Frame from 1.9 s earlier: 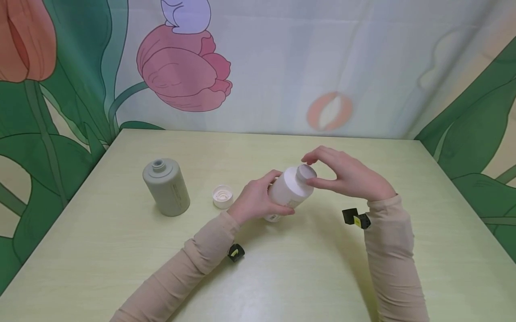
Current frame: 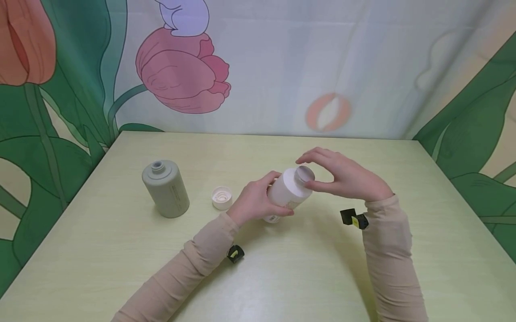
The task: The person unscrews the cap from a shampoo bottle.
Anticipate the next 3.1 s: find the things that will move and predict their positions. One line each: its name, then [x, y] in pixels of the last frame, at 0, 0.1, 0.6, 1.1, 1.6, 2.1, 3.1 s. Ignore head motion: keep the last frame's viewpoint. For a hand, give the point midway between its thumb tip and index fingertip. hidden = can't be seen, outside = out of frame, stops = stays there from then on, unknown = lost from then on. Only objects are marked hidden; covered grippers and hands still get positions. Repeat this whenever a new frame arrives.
white shampoo bottle: [286, 192] [286, 192] [287, 192] [285, 192] [287, 195] [310, 181] [332, 186]
gray-brown bottle cap: [304, 176] [304, 176] [309, 173] [315, 167] [343, 175] [376, 191] [378, 199]
left hand: [281, 192] [281, 193] [281, 193] [279, 191] [282, 191] [303, 175] [321, 180]
right hand: [292, 174] [291, 173] [294, 175] [302, 167] [323, 178] [351, 188] [352, 197]

